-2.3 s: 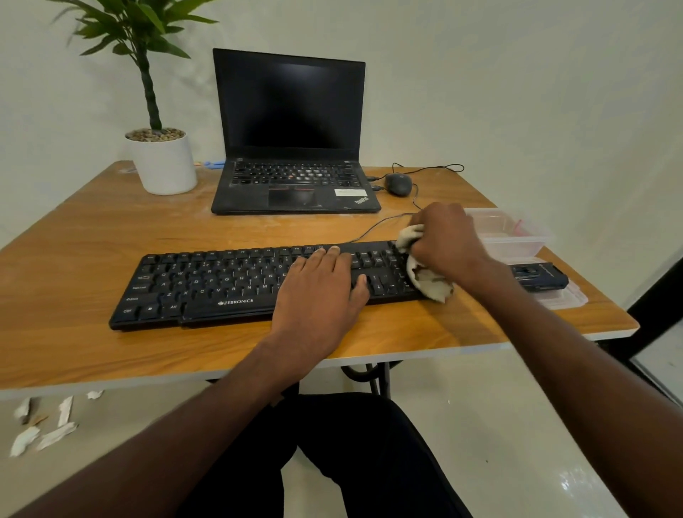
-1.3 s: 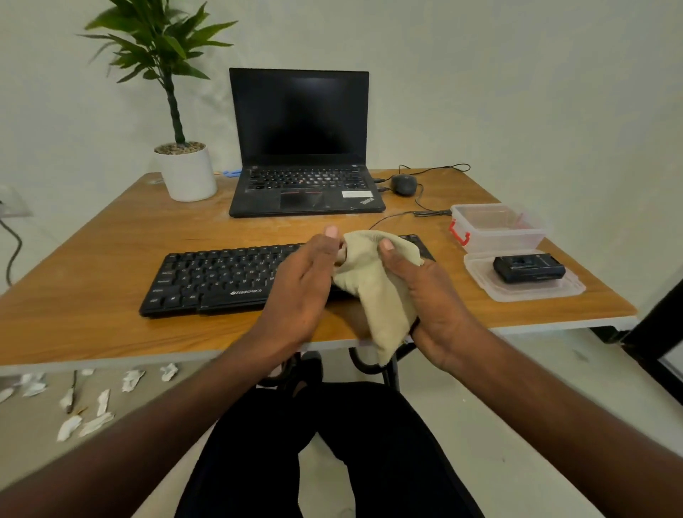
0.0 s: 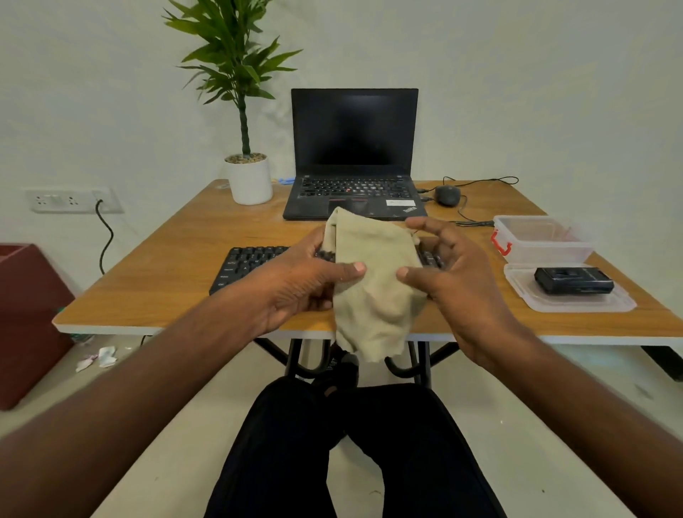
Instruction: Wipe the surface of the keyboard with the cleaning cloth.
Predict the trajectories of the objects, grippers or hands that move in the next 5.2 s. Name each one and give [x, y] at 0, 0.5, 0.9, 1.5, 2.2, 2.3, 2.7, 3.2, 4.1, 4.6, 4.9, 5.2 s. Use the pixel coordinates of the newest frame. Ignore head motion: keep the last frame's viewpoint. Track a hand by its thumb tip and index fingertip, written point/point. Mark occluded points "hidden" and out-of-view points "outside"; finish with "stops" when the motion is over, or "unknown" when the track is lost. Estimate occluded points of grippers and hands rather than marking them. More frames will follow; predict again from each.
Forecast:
beige cleaning cloth: [374, 282] [383, 303] [364, 260] [402, 262] [378, 272] [386, 275] [382, 273] [368, 305] [233, 246] [239, 250] [254, 245] [252, 256]
left hand: [366, 274]/[350, 238] [366, 268]/[366, 264] [361, 240]/[371, 208] [381, 234]/[376, 237] [364, 280]/[375, 251] [349, 279]/[361, 260] [333, 245]/[358, 256] [345, 302]/[349, 275] [250, 301]/[233, 237] stops
right hand: [400, 274]/[407, 223] [407, 260]/[391, 239] [381, 266]/[389, 225] [435, 222]/[416, 215] [401, 288]/[399, 253] [420, 284]/[417, 268] [431, 271]/[405, 267] [360, 308]/[373, 292] [236, 248]/[227, 241] [243, 251]/[233, 248] [253, 241]/[249, 237] [248, 253]/[240, 248]

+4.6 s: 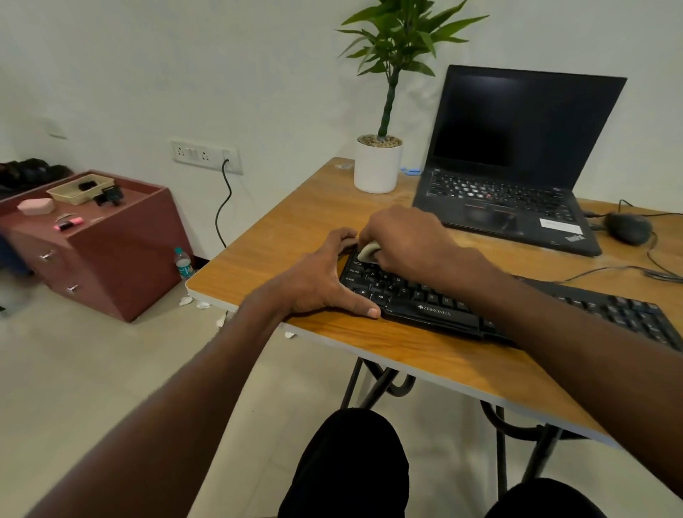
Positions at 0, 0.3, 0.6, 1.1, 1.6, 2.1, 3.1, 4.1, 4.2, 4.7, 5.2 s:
beige cleaning cloth: [369, 252] [387, 251] [382, 262] [357, 261] [384, 275] [412, 267] [378, 261] [384, 263] [390, 263] [418, 270] [426, 278]
right hand: [375, 255]/[363, 248] [388, 246]/[383, 239] [380, 258]/[371, 250] [363, 260]/[357, 247] [390, 273]/[377, 266] [418, 262]/[400, 254] [379, 265]/[363, 254] [372, 276]/[373, 262] [385, 277]/[384, 263] [391, 279]/[395, 267] [412, 282]/[409, 273]

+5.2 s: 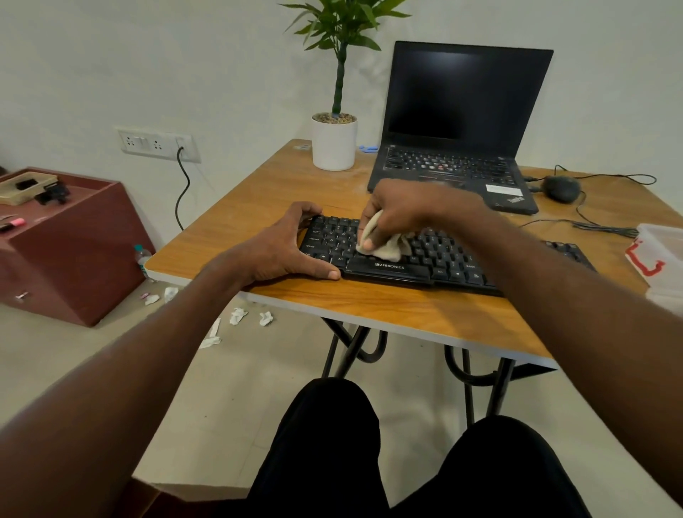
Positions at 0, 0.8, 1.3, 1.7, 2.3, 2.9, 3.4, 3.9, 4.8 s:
beige cleaning cloth: [382, 240] [384, 243] [381, 240] [370, 235] [387, 237] [426, 243] [443, 242] [464, 240] [482, 244]
left hand: [335, 276]/[324, 214] [333, 276]/[325, 216] [333, 276]/[325, 216] [335, 279]/[325, 217] [375, 265]/[346, 200] [392, 271]/[359, 211] [391, 267]/[360, 216] [391, 267]/[361, 220] [391, 267]/[362, 222]
right hand: [369, 245]/[366, 238] [380, 249]/[376, 233] [370, 248]/[367, 231] [357, 240]/[356, 224] [368, 246]/[367, 233] [406, 249]/[408, 229] [417, 243]/[417, 226] [448, 240]/[445, 222] [473, 234]/[467, 227]

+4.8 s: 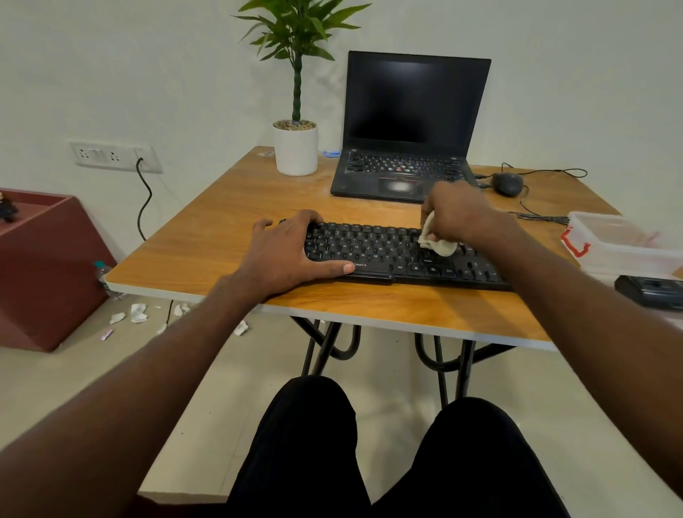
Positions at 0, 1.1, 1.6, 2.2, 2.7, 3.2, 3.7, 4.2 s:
beige cleaning cloth: [435, 237] [427, 248] [446, 248] [455, 237] [445, 240] [476, 252] [485, 236] [486, 241]
left hand: [352, 262]/[323, 223] [372, 259]/[368, 243] [371, 258]/[368, 243] [371, 259]/[368, 244] [372, 261]/[368, 246] [373, 259]/[369, 245] [444, 259]/[435, 242] [448, 269]/[437, 255]
right hand: [426, 228]/[421, 222] [421, 249]/[412, 236] [443, 252]/[435, 238] [449, 236]/[437, 228] [440, 243]/[432, 230] [475, 257]/[462, 236] [481, 233]/[470, 222] [481, 248]/[467, 237]

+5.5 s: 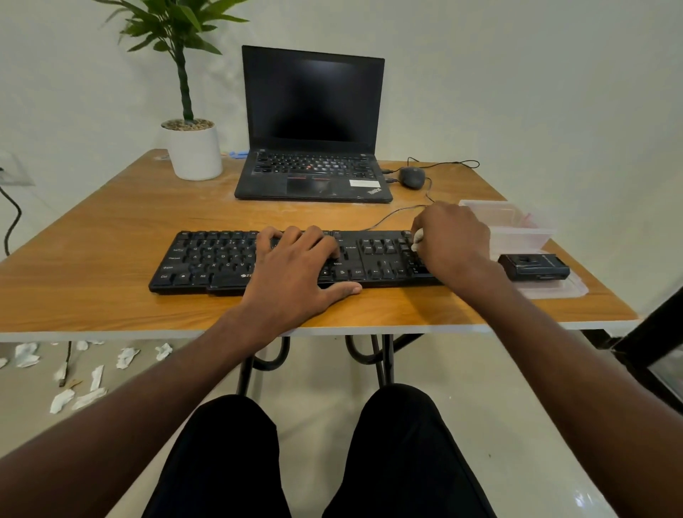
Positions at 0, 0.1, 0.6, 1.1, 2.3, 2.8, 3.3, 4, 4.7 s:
beige cleaning cloth: [417, 239] [412, 236] [426, 246] [450, 246] [432, 237] [438, 247] [439, 234] [437, 252] [451, 265]
right hand: [427, 242]/[420, 230] [409, 248]/[399, 235] [421, 261]/[419, 233] [450, 254]/[443, 237] [434, 238]/[419, 231] [440, 250]/[421, 245] [444, 243]/[433, 237] [444, 246]/[440, 234] [460, 268]/[446, 261]

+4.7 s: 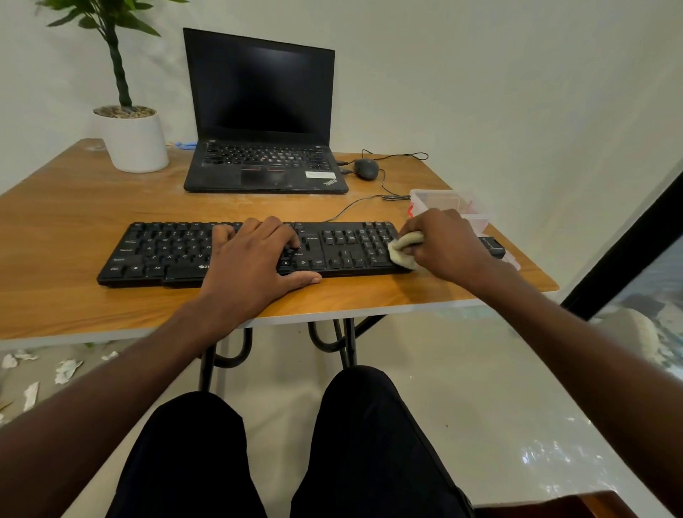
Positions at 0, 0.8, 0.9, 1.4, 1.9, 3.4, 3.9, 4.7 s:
beige cleaning cloth: [403, 250] [411, 257] [385, 263] [266, 229] [129, 238] [163, 261] [186, 250] [183, 257]
left hand: [320, 274]/[297, 247] [320, 273]/[295, 247] [322, 273]/[296, 246] [144, 273]/[127, 211] [147, 293]/[128, 208] [140, 293]/[131, 213] [141, 296]/[132, 217] [134, 298]/[134, 215]
right hand: [412, 252]/[399, 246] [402, 258]/[409, 246] [382, 252]/[385, 243] [252, 222]/[257, 208] [127, 259]/[108, 243] [153, 271]/[140, 260] [176, 241]/[163, 229] [179, 266]/[161, 258]

